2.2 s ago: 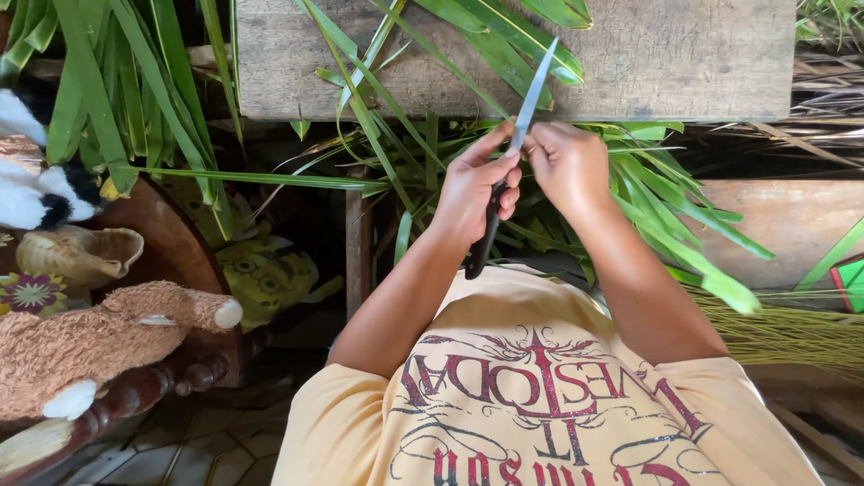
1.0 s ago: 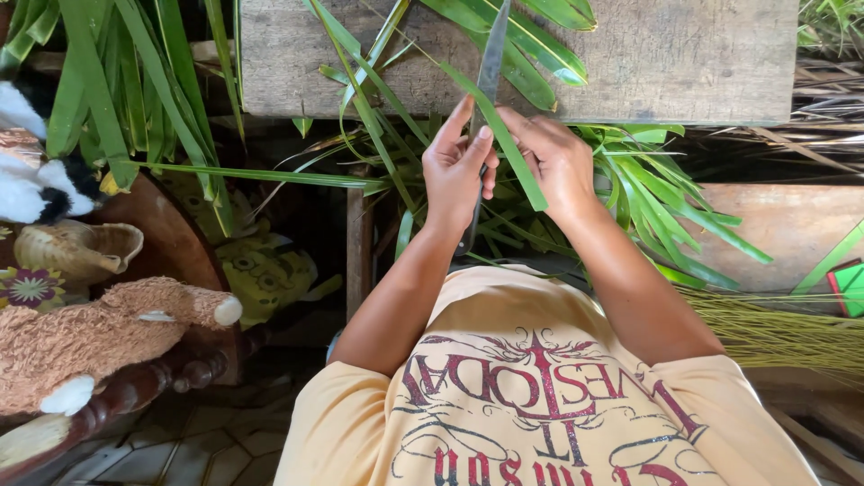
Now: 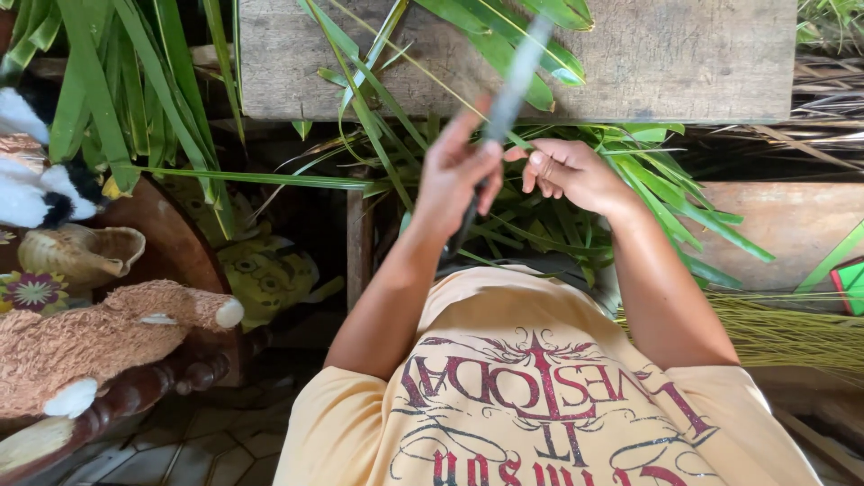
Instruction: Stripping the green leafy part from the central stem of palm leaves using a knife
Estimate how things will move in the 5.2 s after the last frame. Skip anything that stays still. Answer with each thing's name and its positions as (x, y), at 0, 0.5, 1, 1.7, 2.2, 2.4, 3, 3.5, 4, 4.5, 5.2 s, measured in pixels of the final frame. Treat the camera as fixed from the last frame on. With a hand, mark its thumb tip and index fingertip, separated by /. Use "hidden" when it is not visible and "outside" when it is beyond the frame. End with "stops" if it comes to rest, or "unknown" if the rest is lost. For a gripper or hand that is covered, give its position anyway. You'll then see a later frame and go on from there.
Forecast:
black-handled knife: (494, 132) (494, 137) (526, 164) (471, 120) (466, 114) (487, 124) (498, 134) (447, 113) (521, 155) (521, 154) (506, 132)
palm leaf with thin central stem: (513, 138) (521, 143) (529, 115) (498, 131) (499, 127) (499, 121) (513, 129) (535, 153) (531, 129) (515, 123) (509, 129)
left hand: (496, 146)/(483, 94) (495, 143)/(492, 113) (528, 167)/(525, 127) (472, 128)/(457, 96) (468, 124)/(448, 92) (491, 138)/(475, 105) (500, 148)/(496, 107) (456, 124)/(423, 72) (520, 161)/(517, 120) (524, 157)/(515, 121) (508, 139)/(498, 109)
right hand: (535, 153)/(516, 155) (545, 154)/(540, 163) (546, 138)/(552, 139) (529, 157)/(529, 162) (526, 148)/(509, 130) (517, 143)/(502, 112) (526, 149)/(513, 124) (549, 174)/(538, 179) (544, 156)/(544, 166) (535, 146)/(554, 174) (523, 157)/(527, 172)

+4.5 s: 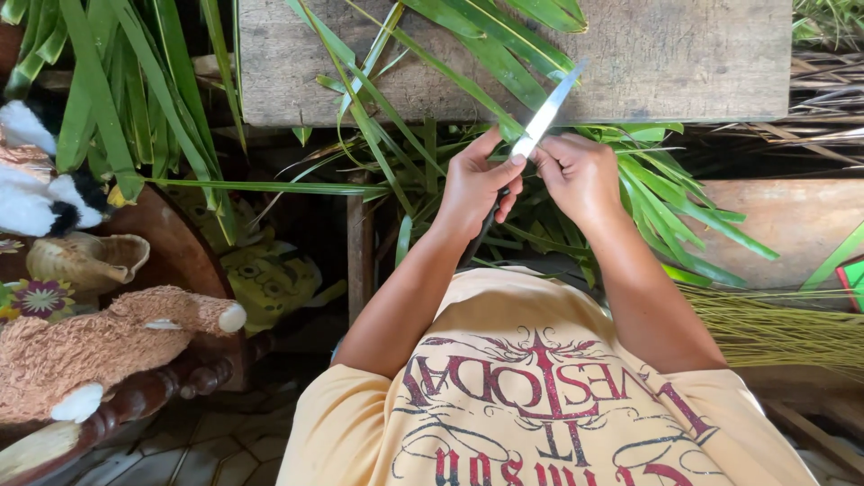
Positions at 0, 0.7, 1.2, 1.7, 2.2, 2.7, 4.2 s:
black-handled knife: (517, 157) (502, 134) (489, 127) (414, 105) (509, 148) (477, 125) (462, 116)
palm leaf with thin central stem: (510, 126) (504, 131) (501, 131) (540, 137) (559, 124) (536, 145) (592, 223)
left hand: (520, 159)/(511, 124) (503, 141)/(493, 112) (488, 136)/(486, 107) (419, 102)/(404, 69) (501, 156)/(510, 125) (471, 134)/(480, 111) (466, 127)/(456, 89)
right hand: (531, 148)/(549, 176) (519, 160)/(523, 174) (525, 153)/(522, 160) (546, 146)/(541, 137) (558, 129)/(553, 118) (539, 151)/(532, 154) (524, 168)/(519, 149)

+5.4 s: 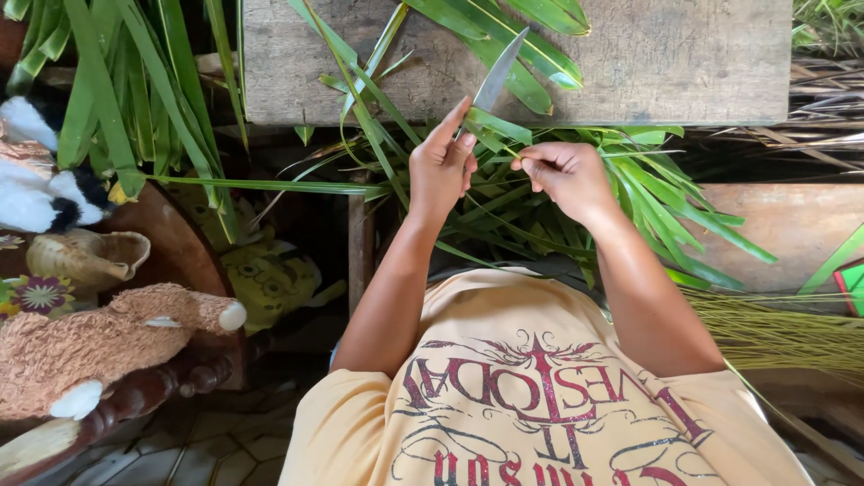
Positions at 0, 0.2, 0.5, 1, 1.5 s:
black-handled knife: (473, 119) (447, 123) (511, 163) (448, 123) (482, 129)
palm leaf with thin central stem: (607, 229) (636, 244) (630, 254) (636, 254) (609, 218)
left hand: (469, 137)/(464, 101) (439, 122)/(434, 94) (509, 165)/(496, 120) (444, 126)/(437, 96) (481, 142)/(479, 105)
right hand: (525, 164)/(517, 157) (538, 169)/(528, 162) (539, 155)/(529, 153) (540, 167)/(528, 165) (541, 168)/(532, 165)

